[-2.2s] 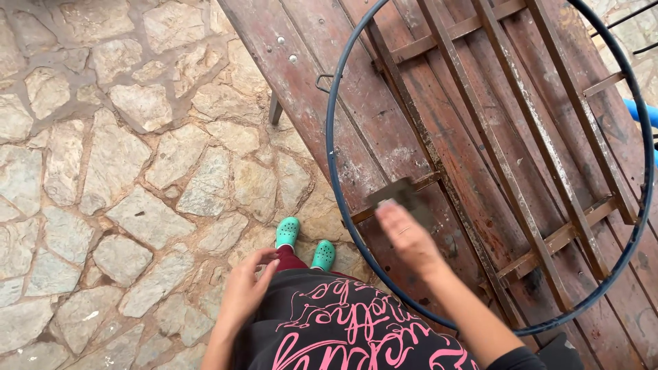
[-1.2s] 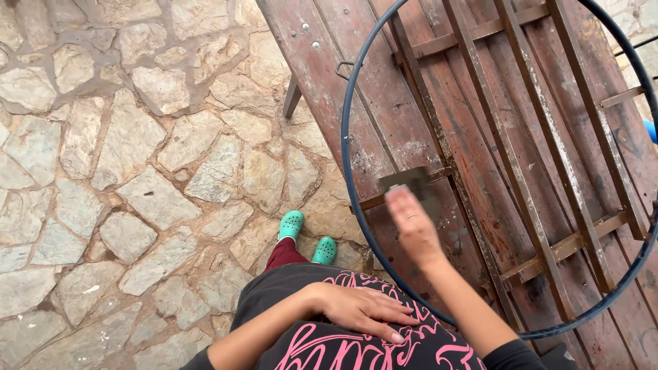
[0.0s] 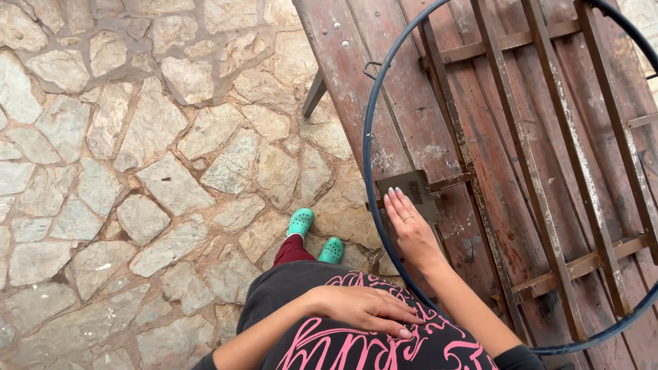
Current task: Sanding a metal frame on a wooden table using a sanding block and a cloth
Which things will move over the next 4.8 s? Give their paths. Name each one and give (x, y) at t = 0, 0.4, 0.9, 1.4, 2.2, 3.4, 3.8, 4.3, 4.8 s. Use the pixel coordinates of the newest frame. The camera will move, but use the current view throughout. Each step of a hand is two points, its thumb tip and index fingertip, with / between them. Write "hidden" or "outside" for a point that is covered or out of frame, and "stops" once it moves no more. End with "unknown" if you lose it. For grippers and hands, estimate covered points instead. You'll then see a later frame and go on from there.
dark sandpaper sheet: (407, 198) (403, 203) (440, 202) (450, 199) (460, 192) (471, 199) (479, 198) (435, 201) (459, 201)
left hand: (403, 336)/(423, 325) (403, 336)/(420, 324) (400, 329)/(416, 318) (402, 330)/(417, 319) (402, 327)/(417, 321) (402, 328)/(415, 320) (400, 326)/(414, 317) stops
right hand: (408, 221)/(387, 201) (412, 221)/(389, 204) (431, 223)/(412, 195) (438, 221)/(421, 189) (455, 214)/(441, 181) (473, 221)/(458, 183) (462, 220)/(448, 186) (435, 220)/(418, 199) (446, 220)/(430, 192)

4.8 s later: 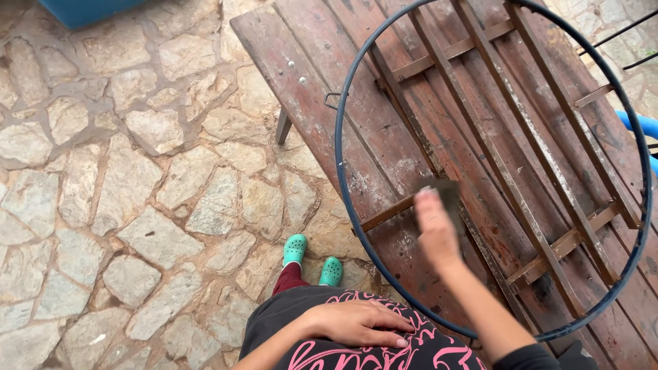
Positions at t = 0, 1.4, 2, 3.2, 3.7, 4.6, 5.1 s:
dark sandpaper sheet: (438, 206) (451, 195) (460, 250) outside outside stops
pink cloth: hidden hidden outside outside outside (462, 218) (399, 234)
left hand: (400, 344)/(414, 331) (362, 339)/(381, 338) (385, 351)/(401, 355) outside outside (370, 267)/(348, 238) (355, 251)/(350, 226)
right hand: (430, 223)/(409, 200) (444, 216)/(430, 183) (467, 265)/(479, 255) outside unknown

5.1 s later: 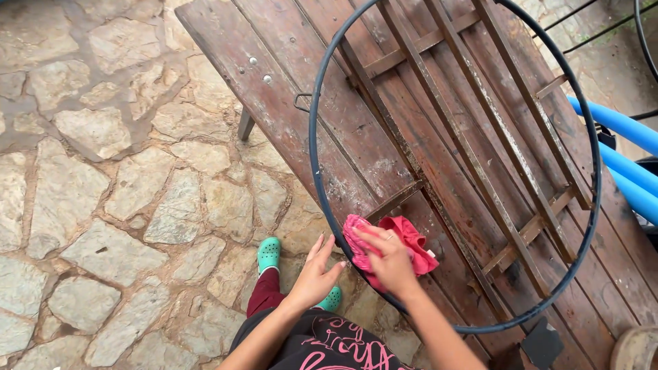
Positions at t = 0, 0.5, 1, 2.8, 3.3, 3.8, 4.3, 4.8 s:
pink cloth: (389, 245) (399, 241) (419, 227) outside outside stops
left hand: (343, 265)/(335, 237) (339, 266)/(333, 237) (337, 268)/(334, 238) outside outside outside (327, 299)/(327, 303) (327, 309)/(330, 311)
right hand: (375, 249)/(359, 228) (374, 236)/(362, 219) (401, 238)/(375, 227) outside (552, 316)/(565, 313) (504, 352)/(521, 344) outside outside

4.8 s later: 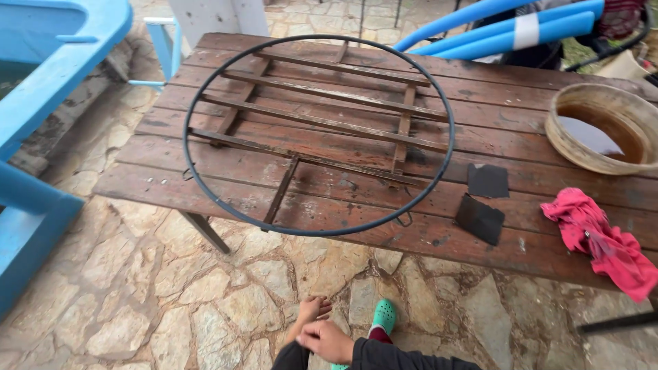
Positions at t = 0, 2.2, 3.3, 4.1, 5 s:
dark sandpaper sheet: (479, 219) (479, 219) (608, 142) (625, 127) (402, 171)
left hand: (324, 294)/(328, 294) (398, 185)/(425, 181) (582, 225)/(594, 212) (464, 262)/(459, 243) (306, 221)/(303, 204)
right hand: (296, 338)/(313, 346) (501, 243)/(498, 245) (619, 155)/(618, 155) (655, 128)/outside (374, 201)/(400, 173)

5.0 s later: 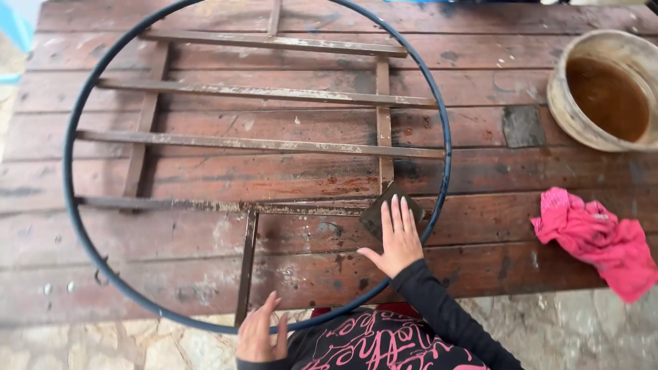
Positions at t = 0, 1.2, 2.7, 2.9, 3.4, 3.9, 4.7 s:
dark sandpaper sheet: (392, 213) (378, 209) (394, 202) (359, 204) (381, 207) (381, 208) (385, 211)
left hand: (284, 313)/(274, 292) (288, 302)/(285, 279) (311, 309)/(313, 285) (311, 309)/(314, 286) (311, 311)/(314, 289) stops
right hand: (360, 245)/(385, 205) (355, 213)/(395, 206) (358, 207)/(401, 201) (335, 215)/(382, 202) (341, 214)/(397, 203) (366, 233)/(388, 200) (356, 218)/(389, 208)

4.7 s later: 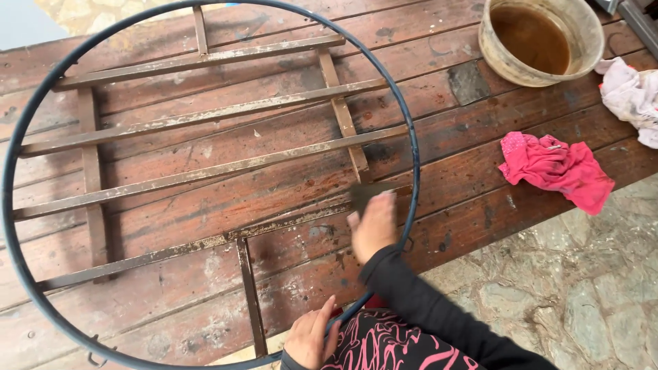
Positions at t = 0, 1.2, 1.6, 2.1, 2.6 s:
dark sandpaper sheet: (373, 200) (340, 209) (381, 198) (331, 208) (370, 202)
left hand: (336, 322)/(331, 298) (341, 326)/(336, 304) (338, 325)/(334, 303) (341, 330)/(338, 310) (358, 334)/(352, 313)
right hand: (347, 215)/(375, 195) (334, 223)/(356, 198) (350, 213)/(374, 193) (336, 225)/(343, 197) (349, 220)/(369, 195)

